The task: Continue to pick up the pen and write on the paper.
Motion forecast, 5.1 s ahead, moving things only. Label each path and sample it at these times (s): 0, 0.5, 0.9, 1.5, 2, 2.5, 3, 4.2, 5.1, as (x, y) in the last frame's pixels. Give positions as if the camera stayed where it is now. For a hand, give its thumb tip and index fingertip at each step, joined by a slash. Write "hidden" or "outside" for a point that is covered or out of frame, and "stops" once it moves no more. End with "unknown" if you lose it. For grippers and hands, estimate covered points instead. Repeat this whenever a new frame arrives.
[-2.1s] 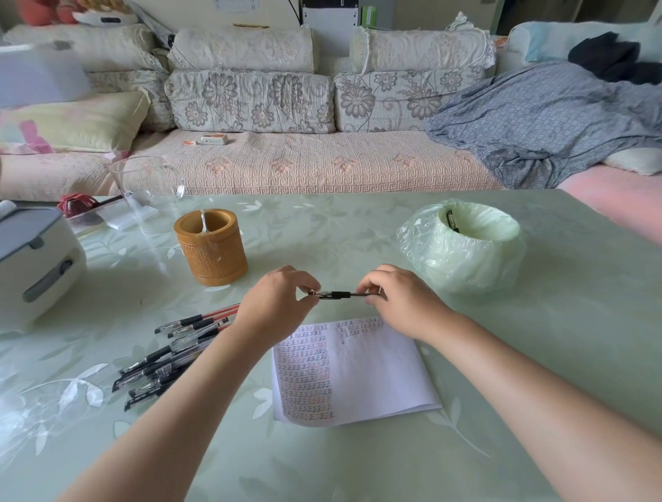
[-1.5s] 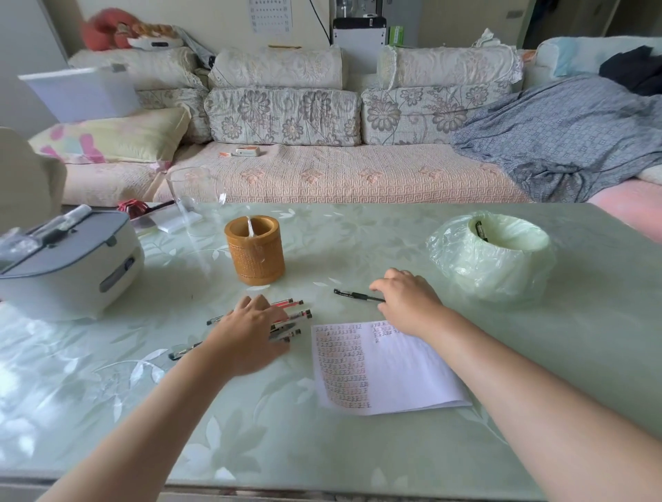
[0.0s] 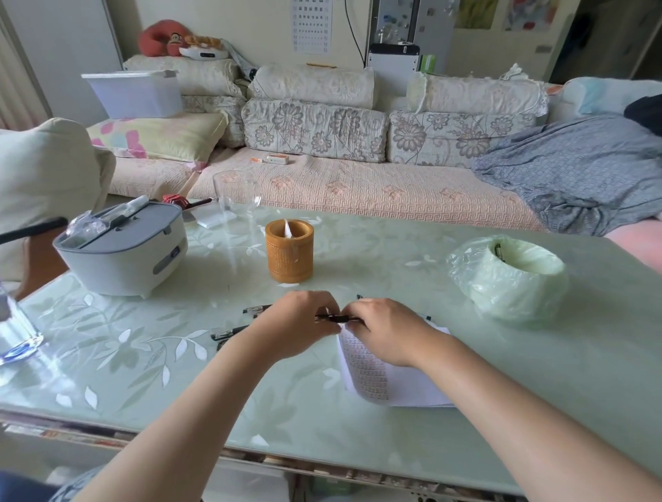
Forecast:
black gel pen: (339, 318) (392, 320) (410, 312) (422, 315) (425, 332) (443, 324) (443, 328) (442, 333) (440, 334)
left hand: (338, 323)/(338, 314) (362, 315)/(366, 323) (388, 312)/(391, 314) (397, 313)/(397, 314) (373, 326)/(380, 322) (388, 327)/(380, 321) (400, 331)/(382, 319) stops
right hand: (349, 319)/(344, 321) (401, 318)/(389, 319) (405, 312)/(403, 320) (406, 312)/(403, 314) (431, 317)/(404, 299) (411, 335)/(411, 331) (406, 339)/(417, 338) stops

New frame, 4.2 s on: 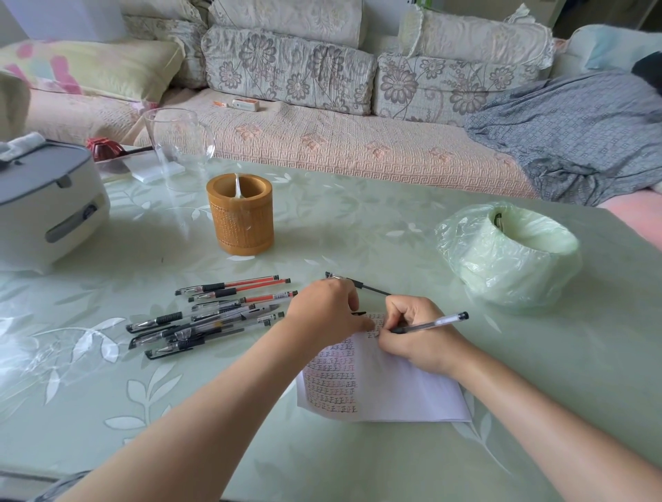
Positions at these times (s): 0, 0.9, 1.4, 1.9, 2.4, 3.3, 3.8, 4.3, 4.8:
black gel pen: (364, 287) (364, 287) (364, 287) (364, 287) (364, 287) (364, 287) (364, 287) (364, 287) (339, 277)
black gel pen: (427, 325) (424, 326) (439, 308) (412, 303) (397, 297) (395, 325) (369, 290) (371, 278) (346, 274)
left hand: (375, 320)/(354, 304) (374, 320)/(354, 303) (364, 322)/(354, 306) (345, 291)/(351, 298) (348, 289)/(352, 292) (391, 323)/(387, 329) (343, 270)/(344, 274) (333, 286)/(333, 258) (310, 283)/(309, 247)
right hand: (382, 335)/(397, 334) (382, 337)/(395, 334) (386, 314)/(396, 313) (410, 286)/(386, 271) (394, 298)/(383, 291) (369, 330)/(414, 333) (397, 305)/(385, 295) (398, 283)/(387, 280) (351, 286)/(356, 287)

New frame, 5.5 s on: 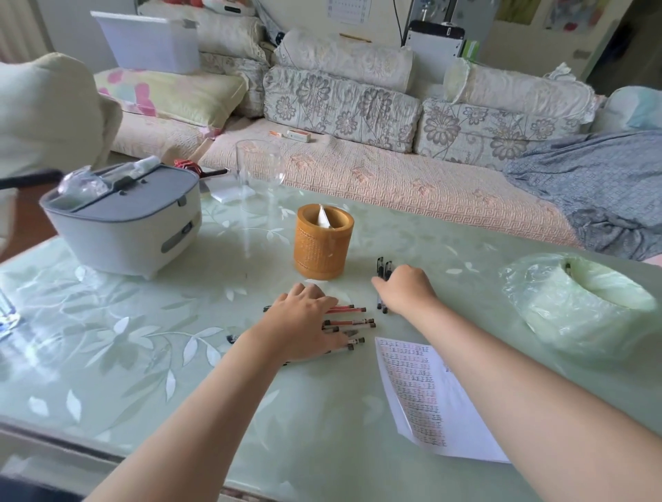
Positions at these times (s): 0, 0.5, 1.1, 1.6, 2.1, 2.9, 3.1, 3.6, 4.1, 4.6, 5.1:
black gel pen: hidden (324, 343) (345, 341) (444, 337) (479, 331) (477, 336) (492, 336) (488, 354) (512, 357) (515, 362) (512, 368)
left hand: (350, 331)/(341, 294) (304, 349)/(308, 346) (323, 340)/(326, 332) (439, 333)/(434, 328) (468, 324)/(467, 329) (457, 328)/(458, 328) (432, 332)/(445, 322) (429, 345)/(434, 342) (450, 350)/(435, 333) (454, 355)/(432, 333) (454, 356)/(431, 333)
right hand: (378, 278)/(391, 295) (339, 345)/(331, 340) (373, 334)/(370, 338) (454, 338)/(439, 335) (470, 330)/(464, 337) (468, 333)/(458, 329) (488, 340)/(475, 319) (488, 346)/(465, 318) (467, 361)/(476, 357) (465, 367)/(483, 369) (464, 371)/(479, 371)

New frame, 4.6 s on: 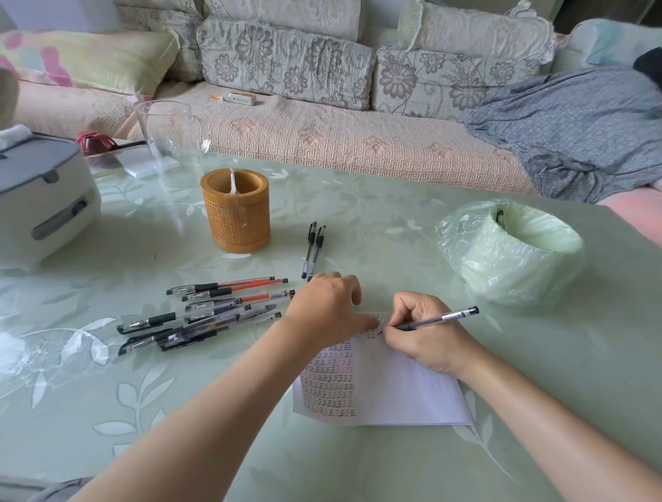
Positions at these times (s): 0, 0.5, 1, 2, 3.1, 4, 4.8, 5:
black gel pen: (434, 320) (431, 326) (433, 327) (433, 326) (407, 320) (388, 312) (351, 273) (330, 274)
left hand: (378, 318)/(357, 298) (378, 319)/(357, 298) (378, 319)/(357, 298) (378, 319)/(355, 298) (342, 303)/(343, 296) (380, 311)/(367, 326) (325, 258)/(329, 265) (299, 262)/(298, 253)
right hand: (386, 330)/(401, 330) (384, 334)/(399, 333) (387, 336)/(401, 334) (385, 338)/(399, 336) (405, 290)/(388, 274) (367, 326)/(391, 322) (381, 292)/(358, 275) (370, 294)/(356, 294)

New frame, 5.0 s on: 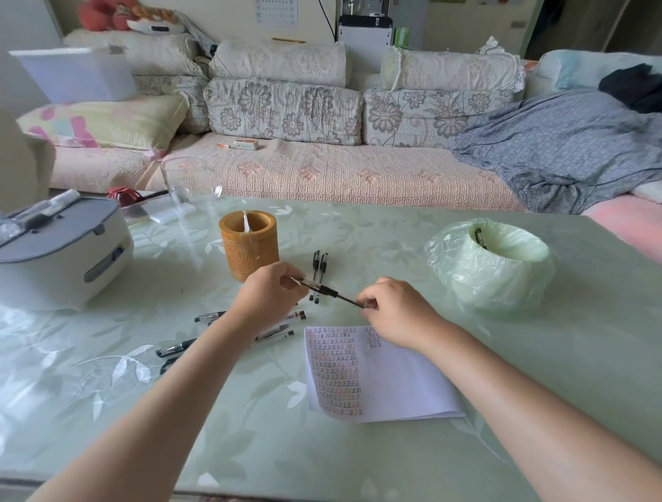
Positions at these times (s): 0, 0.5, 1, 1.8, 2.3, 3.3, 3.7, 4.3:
black gel pen: (333, 294) (338, 277) (326, 274) stops
black gel pen: hidden hidden (260, 335) (276, 324) (372, 322) (401, 318) (416, 333) (428, 318)
left hand: (305, 285)/(304, 278) (256, 347)/(254, 330) (252, 349)/(261, 335) (266, 330)/(260, 333) (353, 308)/(353, 327) (374, 315)/(377, 316) (351, 321)/(356, 319) (373, 327)/(362, 317)
right hand: (368, 308)/(356, 310) (344, 299)/(348, 303) (282, 311)/(277, 315) (317, 323)/(315, 325) (377, 324)/(376, 331) (382, 313)/(381, 320) (403, 311)/(386, 306) (394, 331)/(394, 328)

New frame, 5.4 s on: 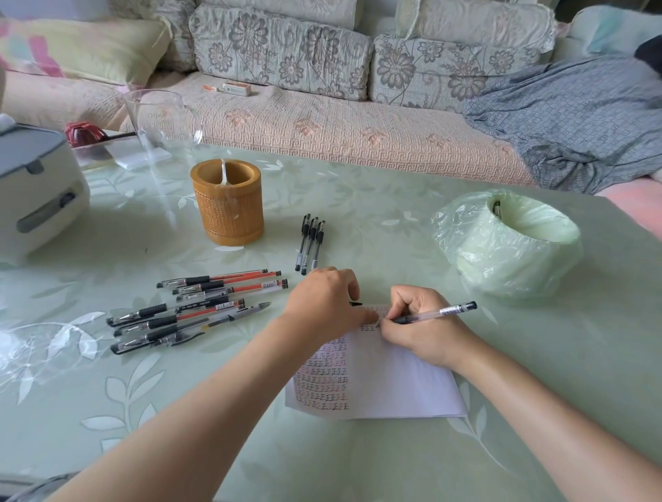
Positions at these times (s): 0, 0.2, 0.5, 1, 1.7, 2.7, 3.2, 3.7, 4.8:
black gel pen: (431, 314) (432, 316) (433, 318) (433, 318) (432, 321) (393, 296) (384, 286) (390, 304) (327, 279)
left hand: (377, 313)/(355, 294) (377, 313)/(355, 294) (377, 313)/(355, 293) (377, 313)/(355, 293) (377, 313)/(354, 295) (341, 284)/(344, 289) (339, 273)/(345, 279) (370, 299)/(369, 316) (307, 257)/(303, 256)
right hand: (383, 325)/(401, 325) (386, 328)/(404, 324) (386, 327)/(402, 325) (387, 330)/(402, 326) (386, 332)/(400, 327) (403, 272)/(379, 250) (385, 287)/(375, 279) (378, 312)/(386, 311) (360, 296)/(345, 286)

